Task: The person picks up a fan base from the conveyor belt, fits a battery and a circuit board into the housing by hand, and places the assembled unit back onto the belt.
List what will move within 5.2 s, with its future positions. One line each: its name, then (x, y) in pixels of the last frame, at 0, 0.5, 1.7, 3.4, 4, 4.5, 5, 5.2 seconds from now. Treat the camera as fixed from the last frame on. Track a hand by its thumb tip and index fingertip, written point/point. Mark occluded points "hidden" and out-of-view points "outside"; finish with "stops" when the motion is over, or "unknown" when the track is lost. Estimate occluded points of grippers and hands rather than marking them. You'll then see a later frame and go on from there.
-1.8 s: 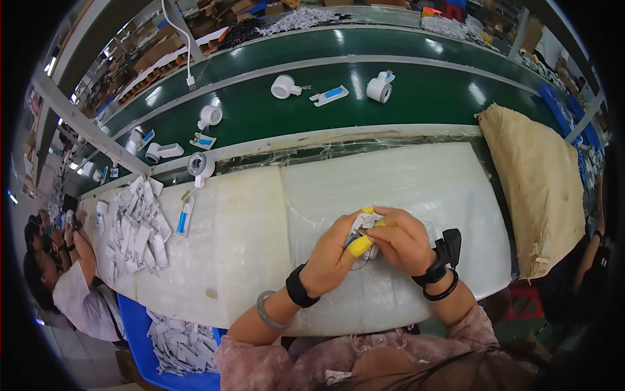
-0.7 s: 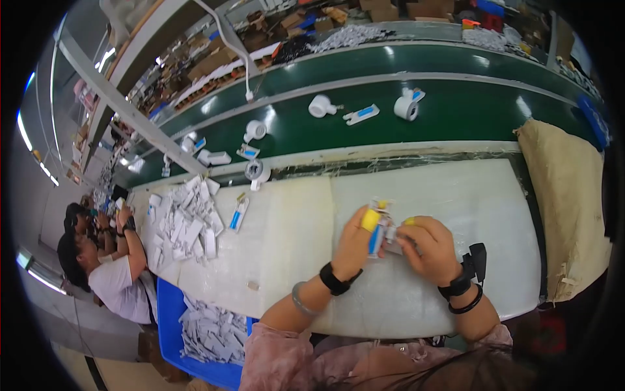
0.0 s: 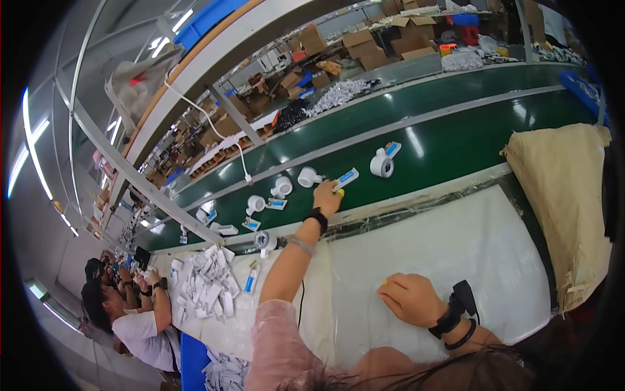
white mini fan assembly with blue battery: (332, 179) (326, 183) (397, 308) (353, 296) (357, 297) (354, 290) stops
left hand: (341, 193)/(337, 184) (333, 194)/(333, 184) (400, 308)/(400, 277) (365, 291)/(368, 275) (372, 302)/(374, 281) (369, 303)/(377, 277) (376, 305)/(381, 285) (375, 306)/(380, 283)
right hand: (384, 297)/(384, 294) (381, 296)/(382, 294) (396, 280)/(399, 276) (383, 295)/(379, 288) (383, 299)/(379, 291) (389, 296)/(383, 290) stops

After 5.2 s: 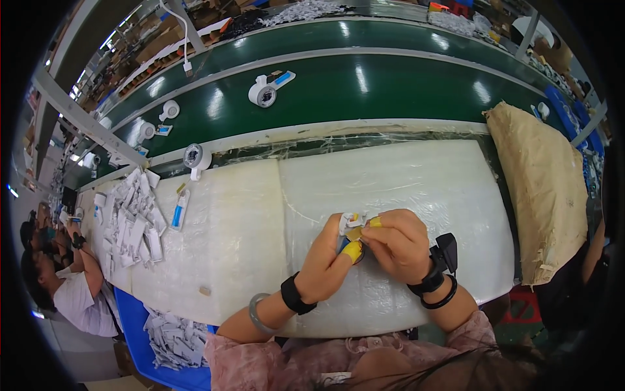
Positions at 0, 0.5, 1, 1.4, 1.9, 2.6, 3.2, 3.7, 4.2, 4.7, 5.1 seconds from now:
white mini fan assembly with blue battery: (353, 235) (355, 234) (356, 235) (351, 226) (357, 74) stops
white mini fan assembly with blue battery: (270, 88) (270, 88) (270, 88) (270, 88) (240, 92) (248, 97) (418, 227) (418, 242) (418, 270) (367, 251) (363, 244)
left hand: (350, 249)/(356, 221) (355, 242)/(355, 214) (348, 242)/(354, 226) (319, 188)/(337, 193) (275, 91)/(259, 71) (239, 106)/(233, 103) (355, 255)/(350, 225) (338, 243)/(328, 199) (336, 252)/(349, 230) (297, 213)/(302, 222) (307, 240)/(307, 220)
right hand: (369, 240)/(369, 232) (366, 241)/(368, 232) (363, 244)/(363, 236) (367, 237)/(366, 222) (363, 236)/(360, 225) (355, 233)/(352, 220) (359, 208)/(355, 216) (363, 218)/(346, 229) (373, 221)/(354, 236) (364, 245)/(364, 263) (348, 247)/(352, 241)

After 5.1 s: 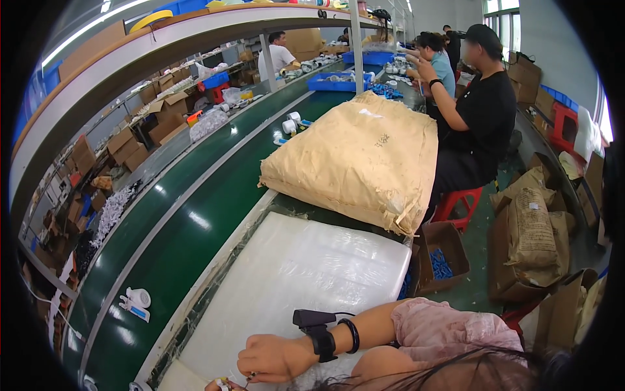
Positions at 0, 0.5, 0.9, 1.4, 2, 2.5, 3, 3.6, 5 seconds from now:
white mini fan assembly with blue battery: (227, 385) (232, 381) (228, 381) outside (235, 386) (235, 385) (237, 384) (236, 384) (242, 386)
left hand: outside/(227, 381) (230, 383)/(236, 375) (240, 386)/(240, 378) (243, 390)/(237, 375) (260, 387)/(242, 366) (262, 386)/(241, 365) (264, 385)/(246, 366) (258, 386)/(245, 365) (264, 379)/(246, 364)
right hand: (253, 380)/(251, 374) (249, 372)/(242, 369) (248, 374)/(237, 371) (258, 374)/(245, 374) (264, 372)/(254, 373) stops

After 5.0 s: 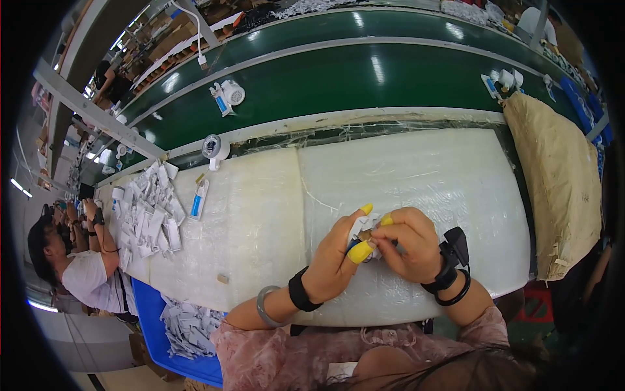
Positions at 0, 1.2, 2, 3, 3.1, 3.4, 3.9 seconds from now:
white mini fan assembly with blue battery: (363, 238) (330, 139) (289, 100) stops
white mini fan assembly with blue battery: (205, 182) (205, 182) (205, 180) (362, 233) (361, 232) (353, 227) (365, 240)
left hand: (367, 244)/(364, 215) (310, 117)/(326, 123) (209, 192)/(200, 188) (360, 254)/(365, 217) (358, 254)/(363, 218) (346, 235)/(345, 203) (363, 246)/(362, 215)
right hand: (378, 239)/(380, 233) (385, 227)/(382, 217) (374, 235)/(369, 230) (390, 232)/(385, 226) (389, 233)/(386, 228) (380, 254)/(375, 245) (379, 266)/(378, 257)

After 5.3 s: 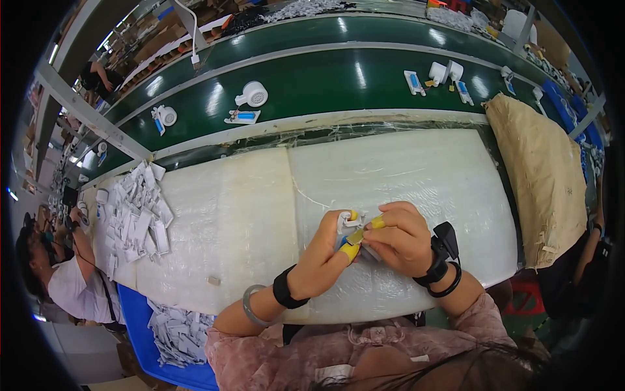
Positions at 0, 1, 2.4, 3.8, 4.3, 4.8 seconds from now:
white mini fan assembly with blue battery: (353, 235) (357, 236) (355, 232) (238, 96) stops
white mini fan assembly with blue battery: (422, 79) (422, 79) (422, 79) (382, 81) (410, 208) (401, 223)
left hand: (340, 251)/(354, 217) (348, 248)/(357, 221) (351, 230)/(360, 215) (365, 100)/(363, 97) (376, 187)/(372, 188) (348, 176)/(350, 169)
right hand: (366, 241)/(371, 235) (365, 241)/(372, 233) (370, 237)/(371, 226) (373, 225)/(374, 215) (382, 212)/(395, 172) (373, 251)/(372, 234)

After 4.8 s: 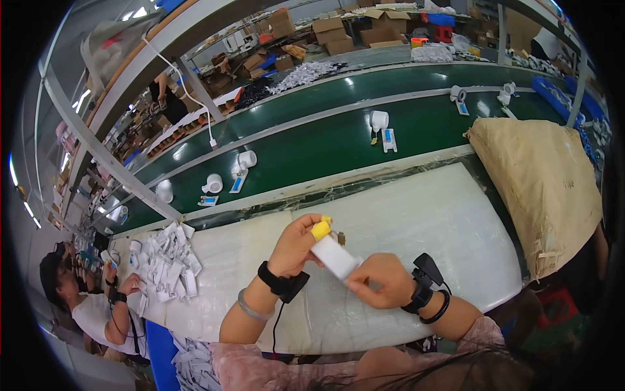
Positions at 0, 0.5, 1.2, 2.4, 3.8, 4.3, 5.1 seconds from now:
white mini fan assembly with blue battery: (336, 256) (362, 223) (401, 260) (336, 271) (339, 262) (327, 256) (334, 258)
left hand: (327, 229)/(331, 223) (346, 219)/(343, 203) (375, 246)/(383, 226) (367, 277)/(354, 239) (350, 265)/(352, 245) (342, 260)/(347, 248) (349, 276)/(352, 253)
right hand: (351, 287)/(347, 273) (329, 306)/(321, 279) (339, 320)/(325, 292) (372, 270)/(362, 261) (378, 265)/(377, 257) (370, 261)/(368, 253) (368, 271)/(363, 264)

